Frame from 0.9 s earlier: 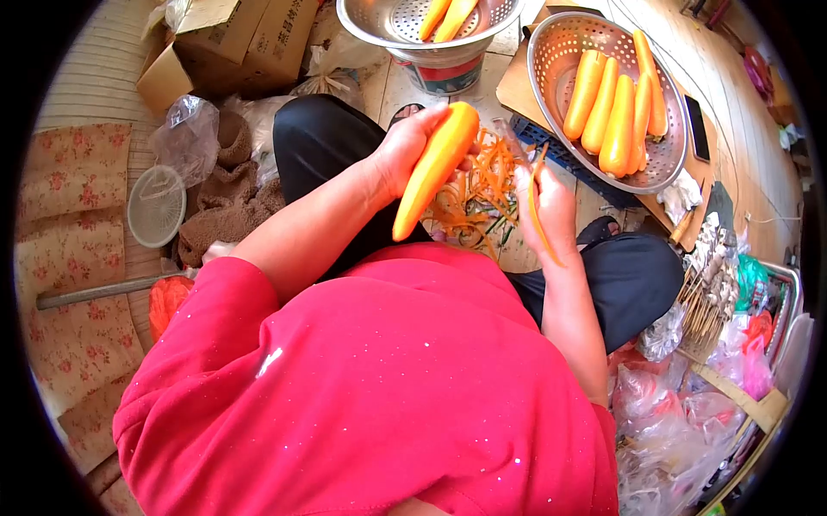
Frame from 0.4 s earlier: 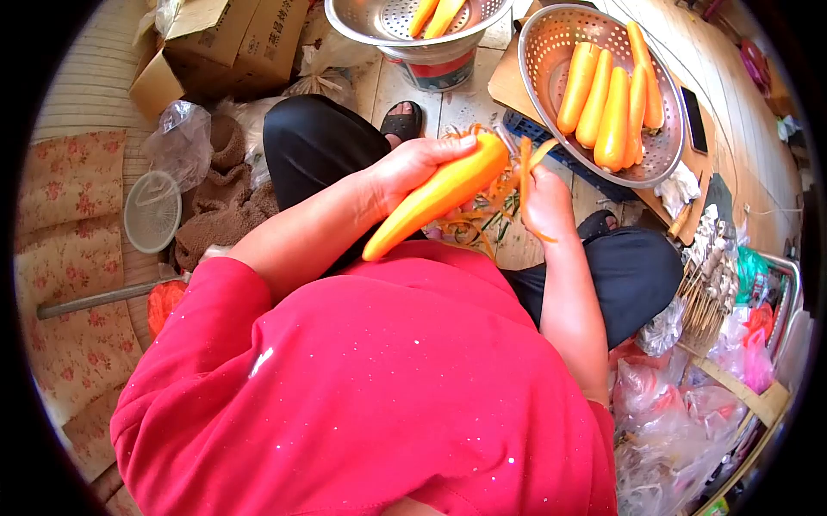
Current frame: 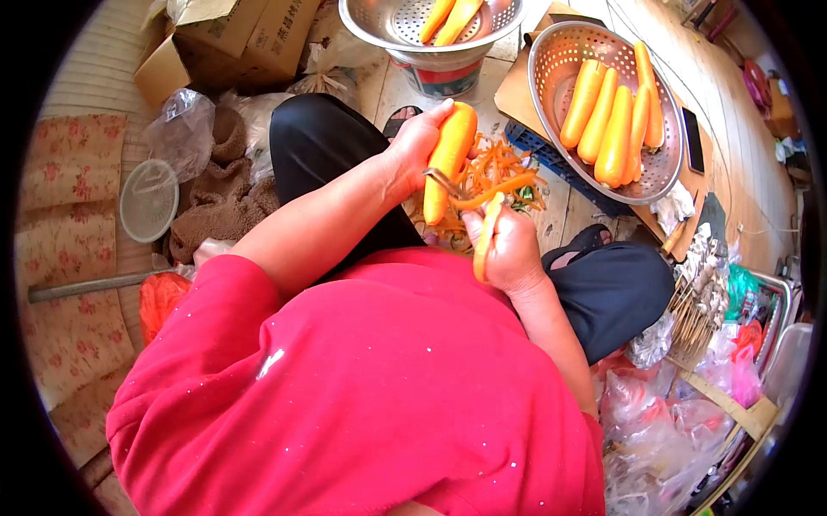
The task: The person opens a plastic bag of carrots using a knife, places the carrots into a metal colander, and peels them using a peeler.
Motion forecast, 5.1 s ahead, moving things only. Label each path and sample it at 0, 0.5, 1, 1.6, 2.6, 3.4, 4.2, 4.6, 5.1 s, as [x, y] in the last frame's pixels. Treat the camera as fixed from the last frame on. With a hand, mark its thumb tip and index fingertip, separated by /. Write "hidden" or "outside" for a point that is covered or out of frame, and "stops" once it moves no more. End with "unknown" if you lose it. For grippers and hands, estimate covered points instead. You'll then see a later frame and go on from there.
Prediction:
tapered orange carrot: [448, 157] [448, 171] [451, 192] [447, 178] [432, 171] [447, 26] stops
thick orange carrot: [581, 103] [581, 103] [581, 103] [581, 103] [581, 103] [581, 103] [584, 81] [498, 75] [451, 134]
metal vegetable peeler: [450, 187] [516, 147] [521, 146] [501, 164] [519, 153] [481, 177] [491, 187] [546, 166] [442, 196]
left hand: [451, 101]/[474, 126] [466, 105]/[491, 137] [489, 130]/[502, 162] [473, 112]/[493, 145] [507, 102]/[517, 115] [541, 28]/[537, 16] [592, 64]/[587, 78] [493, 36]/[525, 67] [444, 91]/[468, 114]
right hand: [471, 210]/[472, 210] [523, 179]/[524, 185] [527, 171]/[527, 179] [503, 189]/[510, 197] [522, 166]/[524, 174] [492, 198]/[499, 198] [502, 212]/[511, 213] [536, 176]/[533, 186] [462, 211]/[473, 218]

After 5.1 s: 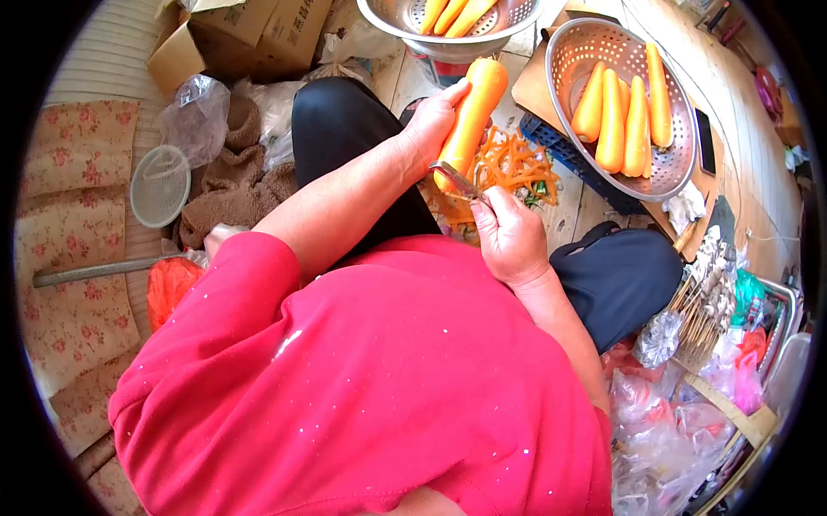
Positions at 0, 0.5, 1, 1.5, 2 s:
thick orange carrot: [469, 124] [464, 136] [474, 136] [463, 132] [467, 153]
metal vegetable peeler: [460, 183] [507, 165] [469, 195] [476, 186] [462, 193]
left hand: [463, 81]/[486, 105] [462, 89]/[486, 118] [469, 91]/[485, 115] [456, 92]/[476, 114] [465, 112]/[485, 136]
right hand: [480, 199]/[491, 206] [502, 186]/[500, 196] [470, 213]/[478, 222] [483, 211]/[490, 201] [483, 207]/[492, 210]

